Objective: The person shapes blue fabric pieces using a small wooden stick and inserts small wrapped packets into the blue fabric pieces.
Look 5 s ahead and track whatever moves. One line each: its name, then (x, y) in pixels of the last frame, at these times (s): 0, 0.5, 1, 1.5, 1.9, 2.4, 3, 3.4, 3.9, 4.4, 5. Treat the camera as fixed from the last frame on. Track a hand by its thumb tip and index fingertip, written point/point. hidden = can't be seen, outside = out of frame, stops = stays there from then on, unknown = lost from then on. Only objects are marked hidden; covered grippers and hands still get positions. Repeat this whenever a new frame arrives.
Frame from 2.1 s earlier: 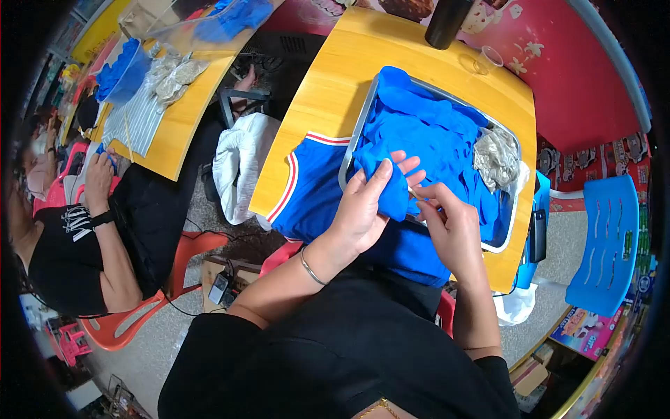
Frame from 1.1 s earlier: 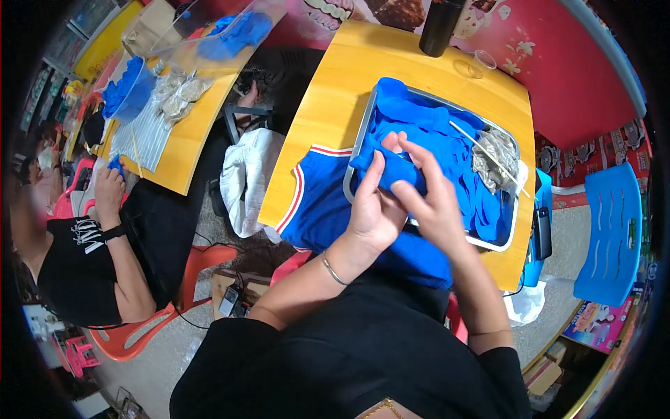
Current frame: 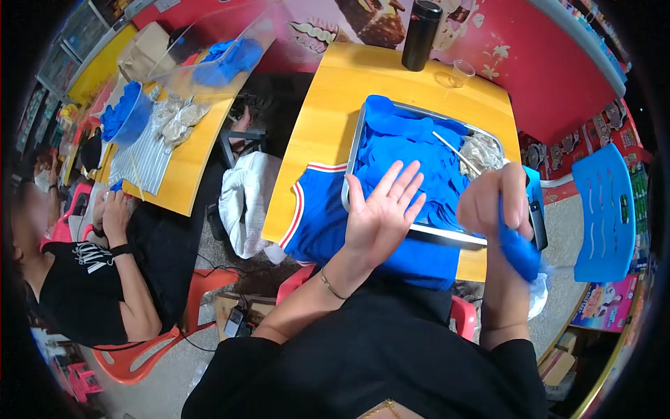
blue fabric piece: (518, 245) (400, 192) (412, 200) (416, 198) (411, 196) (407, 200) (405, 244) (398, 255) (392, 246) (419, 257) (426, 255)
left hand: (348, 172)/(406, 160) (403, 203)/(399, 178) (406, 208)/(407, 184) (401, 204)/(406, 186) (401, 203)/(406, 185) (392, 209)/(397, 194) (390, 255)/(394, 248) (385, 260)/(387, 253) (387, 253)/(387, 242) (385, 221)/(404, 223) (409, 263)/(406, 221)
right hand: (461, 223)/(455, 214) (412, 181)/(413, 168) (425, 204)/(428, 188) (432, 213)/(448, 196) (428, 205)/(440, 191) (427, 208)/(437, 200) (413, 256)/(419, 251) (408, 260)/(410, 257) (398, 257)/(403, 251) (422, 247)/(427, 249) (435, 243)/(435, 246)

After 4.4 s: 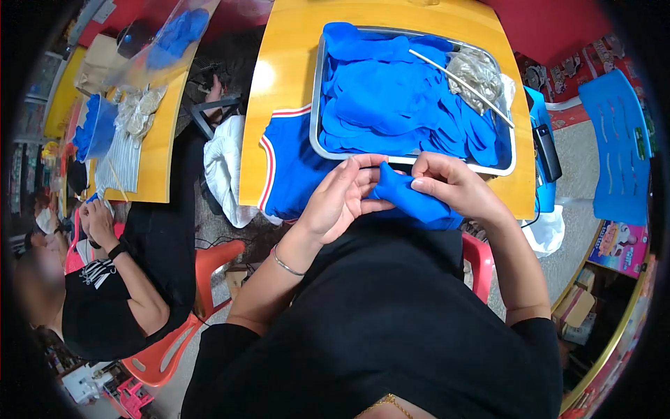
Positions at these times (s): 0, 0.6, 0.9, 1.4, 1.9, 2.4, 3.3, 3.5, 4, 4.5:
wooden stick: (464, 85) (464, 85) (464, 85) (460, 82) (431, 147) (417, 157) (406, 155) (408, 153) (404, 165) (435, 113)
blue fabric piece: (410, 199) (417, 196) (405, 177) (371, 152) (355, 141) (360, 138) (349, 133) (346, 134) (347, 130) (316, 117)
left hand: (357, 159)/(386, 158) (396, 209)/(382, 155) (392, 168)/(404, 144) (347, 126)/(375, 115) (326, 111)/(361, 99) (336, 114)/(353, 92) (337, 111)/(337, 87) (335, 110)/(335, 88) (340, 107)/(343, 87) (283, 97)/(308, 78)
right hand: (412, 186)/(420, 187) (426, 179)/(428, 183) (411, 170)/(415, 170) (473, 89)/(470, 79) (463, 150)/(456, 139) (432, 165)/(424, 151) (416, 168)/(410, 156) (420, 160)/(415, 147) (403, 170)/(396, 166) (458, 127)/(452, 117)

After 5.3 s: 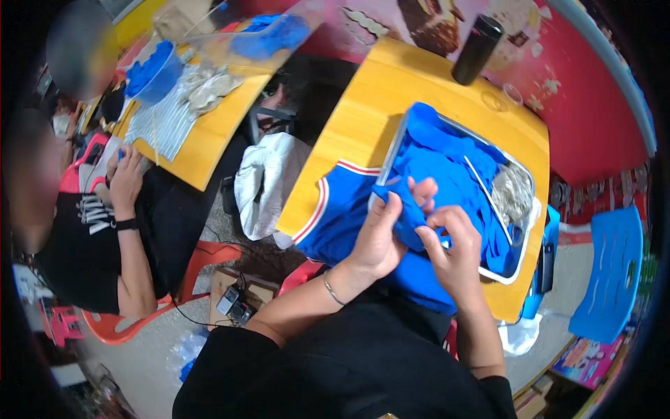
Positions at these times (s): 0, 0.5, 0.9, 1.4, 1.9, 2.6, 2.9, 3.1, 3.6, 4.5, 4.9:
blue fabric piece: (406, 213) (414, 263) (445, 289) (458, 300) (466, 298) (528, 343) (532, 342) (529, 332) (502, 330) (516, 331) (516, 331)
left hand: (392, 196)/(412, 183) (406, 274)/(413, 263) (431, 294)/(430, 285) (453, 293)/(457, 285) (497, 355)/(513, 342) (564, 417)/(573, 403) (593, 391)/(598, 374) (581, 330)/(570, 320) (551, 284)/(533, 283) outside outside
right hand: (418, 233)/(431, 227) (433, 270)/(443, 264) (452, 298)/(461, 296) (465, 300)/(471, 293) (470, 296)/(473, 296) (526, 347)/(525, 350) (534, 342)/(531, 344) (532, 333)/(530, 332) (500, 330)/(499, 331) (521, 338)/(520, 336) outside

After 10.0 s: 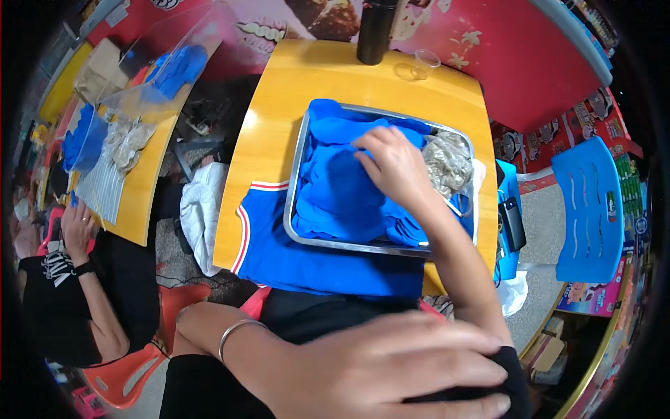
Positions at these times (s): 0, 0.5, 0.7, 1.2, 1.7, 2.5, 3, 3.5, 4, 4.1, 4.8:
blue fabric piece: hidden (332, 116) (344, 102) (336, 186) (342, 229) (352, 228) (348, 226) (343, 246) (349, 249) (349, 246) (330, 215)
left hand: outside/(491, 412) (362, 328)/(380, 306) (323, 249)/(311, 253) (338, 228)/(323, 213) (335, 244)/(317, 200) (330, 239)/(328, 251) (334, 238)/(333, 247) (348, 246)/(330, 256) (352, 256)/(339, 264) (352, 258)/(336, 264) (325, 218)/(318, 213)
right hand: (362, 157)/(362, 148) (339, 126)/(346, 125) (360, 104)/(364, 100) (349, 211)/(353, 193) (350, 239)/(353, 227) (371, 226)/(376, 209) (369, 223)/(380, 202) (334, 265)/(350, 238) (353, 265)/(356, 250) (356, 257)/(356, 246) (343, 220)/(344, 215)

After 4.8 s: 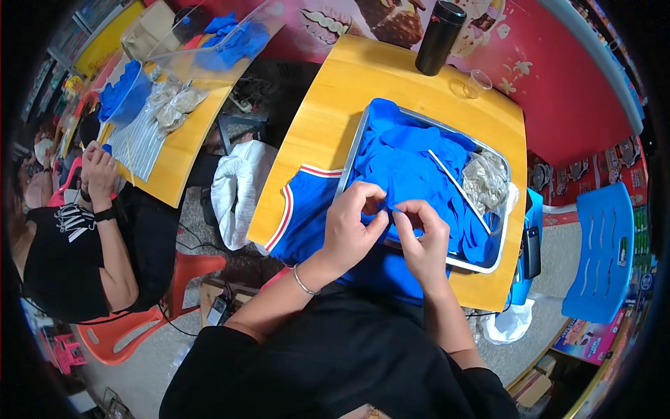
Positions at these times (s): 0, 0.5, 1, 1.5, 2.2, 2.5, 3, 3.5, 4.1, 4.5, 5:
blue fabric piece: (387, 208) (401, 210) (394, 216) (394, 215) (392, 221) (396, 210) (397, 204) (399, 218) (393, 217) (389, 223) (394, 206)
left hand: (382, 210)/(378, 204) (396, 229)/(397, 223) (386, 216)/(388, 209) (399, 226)/(394, 221) (394, 234)/(393, 214) (391, 218)/(385, 207) (391, 210)/(389, 198) (402, 232)/(398, 204) (387, 234)/(395, 207) (375, 213)/(387, 205) (380, 202)/(386, 201)
right hand: (398, 215)/(399, 211) (415, 211)/(415, 201) (400, 227)/(402, 218) (409, 212)/(407, 206) (403, 216)/(401, 210) (411, 211)/(409, 204) (406, 216)/(413, 205) (415, 215)/(414, 204) (408, 213)/(411, 203) (402, 213)/(405, 203) (408, 212)/(410, 206)

